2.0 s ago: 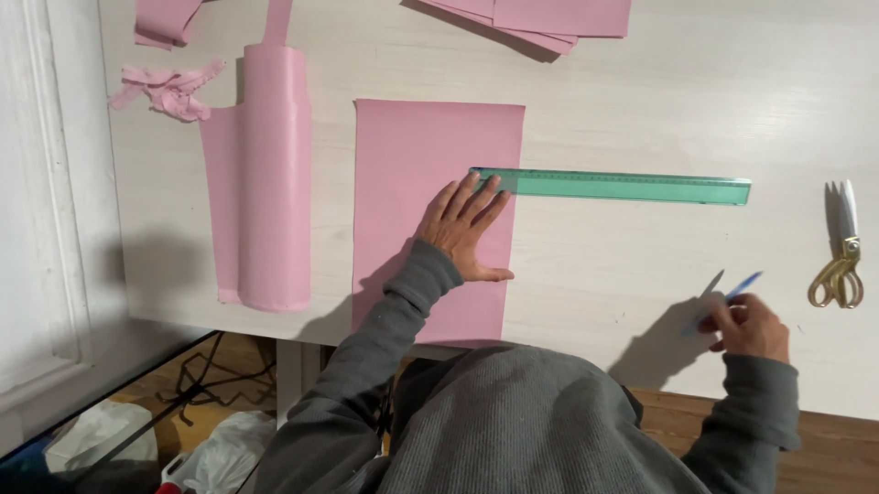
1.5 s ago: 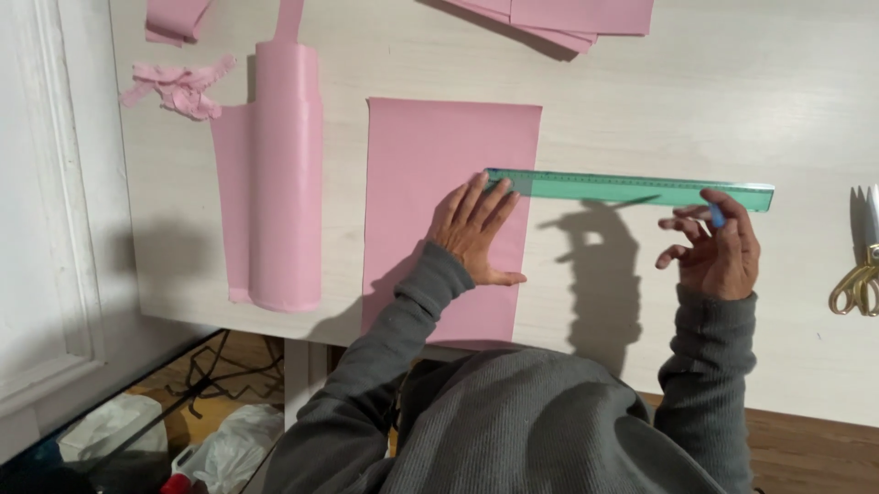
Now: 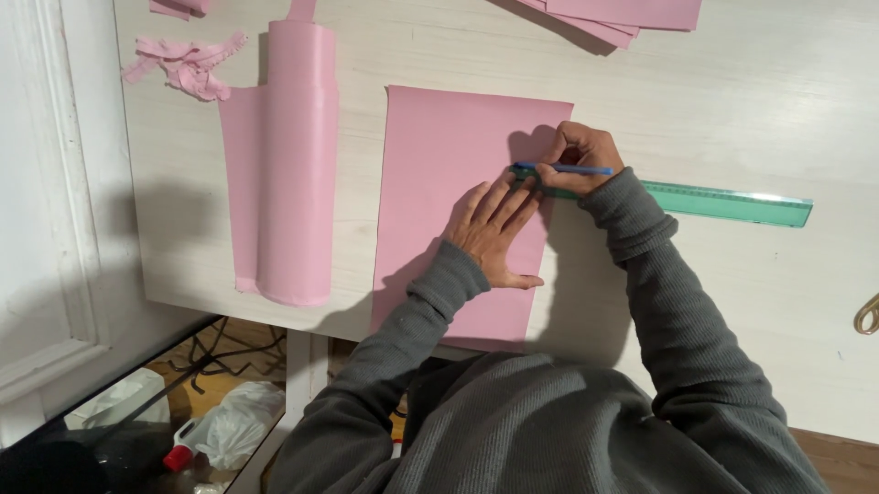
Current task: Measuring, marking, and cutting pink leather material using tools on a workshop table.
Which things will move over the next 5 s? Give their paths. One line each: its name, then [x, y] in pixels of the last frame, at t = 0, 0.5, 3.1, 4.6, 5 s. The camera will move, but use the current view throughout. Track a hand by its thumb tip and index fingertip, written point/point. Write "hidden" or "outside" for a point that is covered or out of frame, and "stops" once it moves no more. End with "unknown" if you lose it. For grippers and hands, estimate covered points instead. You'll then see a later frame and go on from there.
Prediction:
green straight ruler: [665, 196] [666, 198] [857, 307] stops
blue pen: [564, 169] [612, 153] hidden [639, 234] [639, 233]
rectangular pink leather sheet: [464, 217] [468, 220] [513, 247] [522, 234] [523, 231]
left hand: [537, 288]/[531, 196] [540, 289]/[535, 196] [590, 295]/[542, 226] [524, 261]/[547, 171] [525, 264]/[551, 173]
right hand: [539, 171]/[562, 165] [593, 142]/[591, 133] unknown

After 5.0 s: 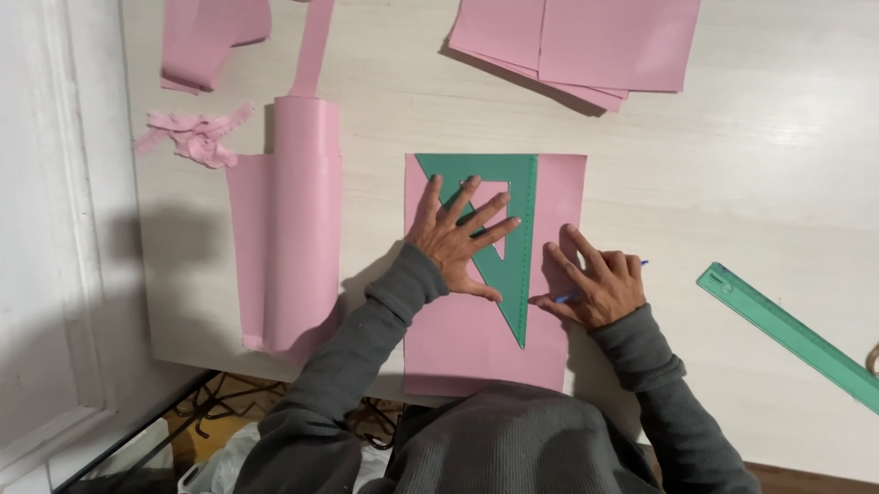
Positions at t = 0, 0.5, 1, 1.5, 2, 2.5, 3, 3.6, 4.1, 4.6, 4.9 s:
blue pen: [600, 281] [606, 289] [634, 267] [556, 272] [558, 234] [557, 290] [567, 399] [570, 365] [645, 396] [555, 384] [550, 382]
green triangular set square: [492, 220] [496, 221] [491, 230] [488, 229] [487, 230] [488, 236] [493, 250] [489, 319] [485, 315] stops
rectangular pink leather sheet: [490, 277] [490, 277] [492, 281] [491, 279] [492, 279] [494, 281] [495, 272] [496, 250] [491, 250] [491, 244] [487, 241]
left hand: [493, 309]/[516, 221] [492, 309]/[518, 222] [494, 309]/[517, 224] [494, 309]/[518, 224] [494, 309]/[517, 225] [497, 308]/[519, 226] [497, 302]/[519, 218] [498, 352]/[512, 272] [495, 348]/[508, 268] stops
right hand: [536, 307]/[551, 244] [536, 308]/[553, 245] [625, 238]/[605, 217] [545, 241]/[560, 245] [551, 206]/[569, 211] [551, 256]/[568, 256] [572, 337]/[555, 309] [569, 309]/[544, 279] [630, 313]/[624, 301] [542, 314]/[553, 313] [542, 311]/[556, 315]

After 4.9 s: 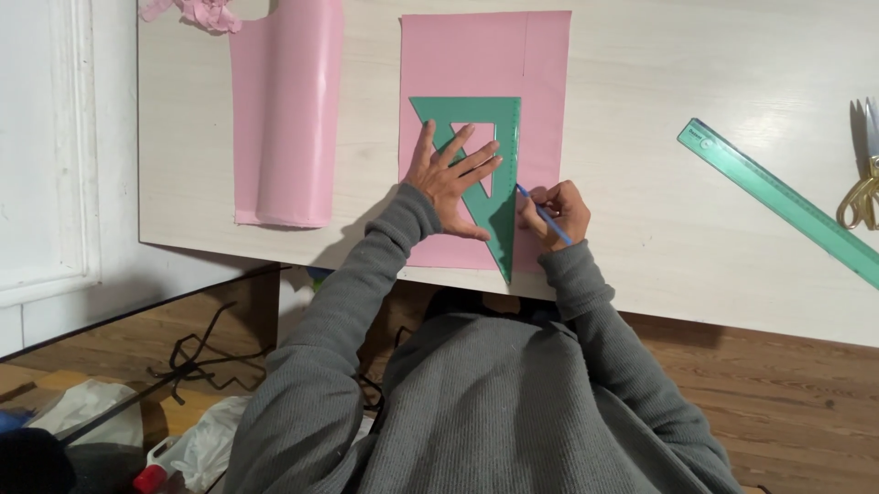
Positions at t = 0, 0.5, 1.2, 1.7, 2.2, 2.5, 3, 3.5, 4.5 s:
blue pen: [545, 215] [565, 276] [673, 248] [794, 177] stops
gold-handled scissors: [867, 176] [867, 176] [867, 176] [861, 202] [859, 201] outside [624, 321] [594, 291] [593, 289]
green triangular set square: [481, 159] [485, 156] [403, 105] [408, 130] stops
rectangular pink leather sheet: [479, 143] [481, 141] [537, 197] [508, 154] [503, 138] [512, 132] [516, 134] [517, 146] [516, 149]
left hand: [482, 245]/[498, 157] [483, 243]/[500, 159] [426, 187]/[432, 140] [514, 223]/[508, 161] [547, 271]/[541, 237] [549, 250]/[544, 243] [556, 246]/[558, 239] [561, 254]/[557, 247] [557, 249]/[554, 248]
right hand: [531, 200]/[545, 203] [554, 268]/[546, 249] [656, 254]/[664, 237] [825, 216]/[832, 216] [841, 237]/[854, 227] [863, 215]/outside [618, 327]/[589, 352] [580, 310]/[566, 327] [577, 312]/[567, 328]

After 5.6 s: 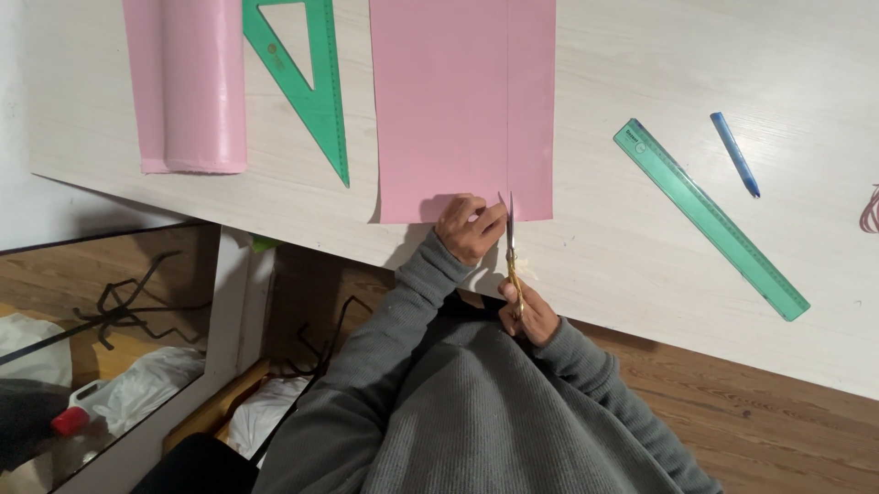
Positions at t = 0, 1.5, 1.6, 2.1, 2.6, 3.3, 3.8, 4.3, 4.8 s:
gold-handled scissors: [511, 259] [517, 255] [516, 256] [522, 251] stops
rectangular pink leather sheet: [464, 99] [470, 110] [470, 111] [473, 115] [472, 118] [481, 117] stops
left hand: [500, 219]/[497, 216] [507, 237]/[504, 230] [509, 239]/[503, 232] [510, 248]/[507, 237] [509, 253]/[507, 243] [508, 259]/[507, 250] [508, 258]/[510, 247] [507, 264]/[509, 253] [505, 263]/[505, 255]
right hand: [509, 285]/[502, 300] [515, 286]/[505, 295] [517, 285]/[505, 295] [521, 279]/[508, 290] [520, 273]/[508, 291] [533, 266]/[515, 291] [524, 274]/[506, 287] [523, 270]/[503, 281] [520, 270]/[504, 280]

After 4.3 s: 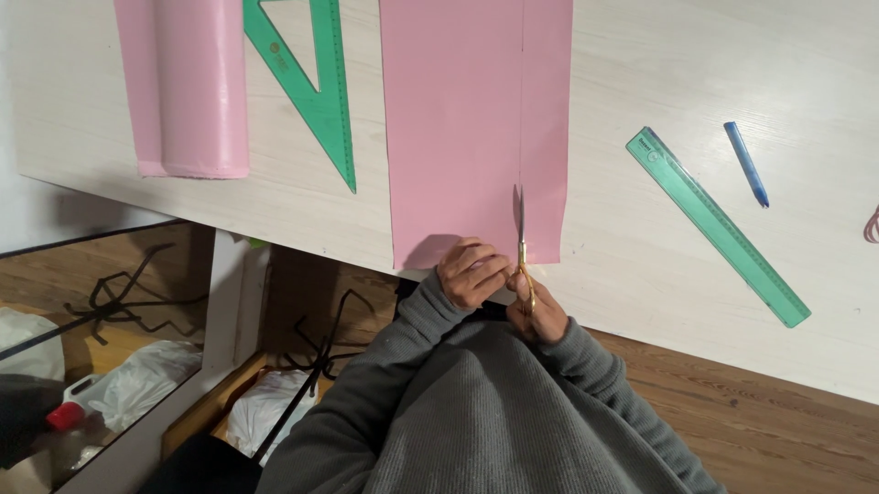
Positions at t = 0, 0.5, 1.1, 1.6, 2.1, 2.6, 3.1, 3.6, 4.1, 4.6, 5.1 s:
gold-handled scissors: [522, 251] [521, 251] [520, 250] [523, 240] [533, 230] [552, 237] [551, 242] [525, 254] [524, 256] [531, 249] [539, 234]
rectangular pink leather sheet: [477, 128] [478, 129] [485, 131] [486, 131] [492, 135] [528, 141] [539, 161] [513, 168] stops
left hand: [507, 272]/[509, 261] [505, 271]/[505, 263] [512, 301]/[520, 269] [505, 306]/[522, 278] [497, 305]/[500, 292] [495, 257]/[496, 248] [511, 275]/[543, 253] [501, 304]/[533, 266] [502, 315]/[538, 267] [505, 315]/[541, 269] [498, 309]/[533, 274]
right hand: [523, 276]/[503, 287] [519, 277]/[503, 286] [520, 283]/[500, 280] [524, 264]/[506, 285] [534, 256]/[510, 273] [548, 255]/[514, 280] [546, 252]/[524, 288] [523, 277]/[493, 288] [520, 281]/[494, 296] [526, 270]/[504, 285] [534, 256]/[514, 277]

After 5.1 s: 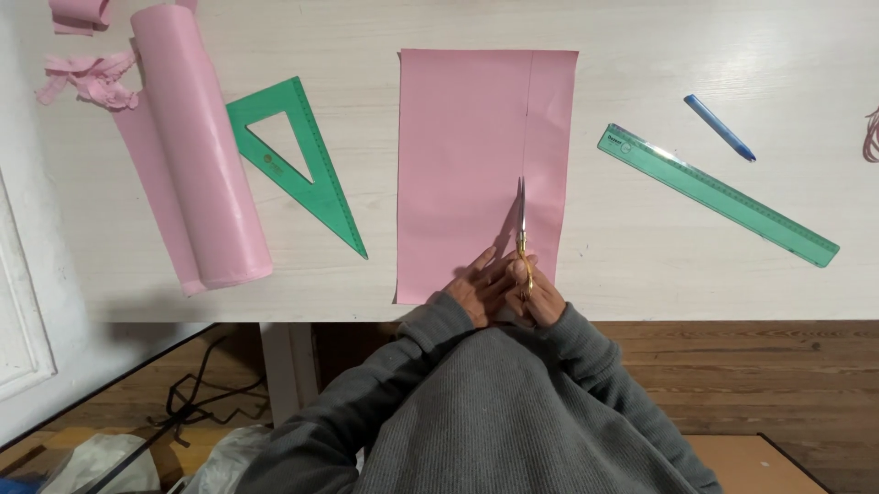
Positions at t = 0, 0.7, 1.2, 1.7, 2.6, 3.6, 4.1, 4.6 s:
gold-handled scissors: [522, 239] [527, 219] [530, 201] [529, 179] [531, 140] [539, 100] [660, 147] [632, 201]
rectangular pink leather sheet: [483, 177] [485, 182] [485, 181] [485, 183] [485, 184] [482, 183] [465, 179] [437, 178]
left hand: [513, 319]/[534, 276] [508, 319]/[527, 284] [509, 328]/[527, 289] [508, 310]/[530, 281] [512, 306]/[531, 279] [510, 303]/[531, 279] [511, 294]/[539, 263] [528, 209]/[535, 170]
right hand: [522, 262]/[513, 286] [529, 237]/[520, 267] [534, 218]/[520, 247] [535, 196]/[511, 223] [533, 153]/[520, 189] [537, 102]/[530, 136] [635, 187]/[641, 184] [623, 242]/[647, 215]

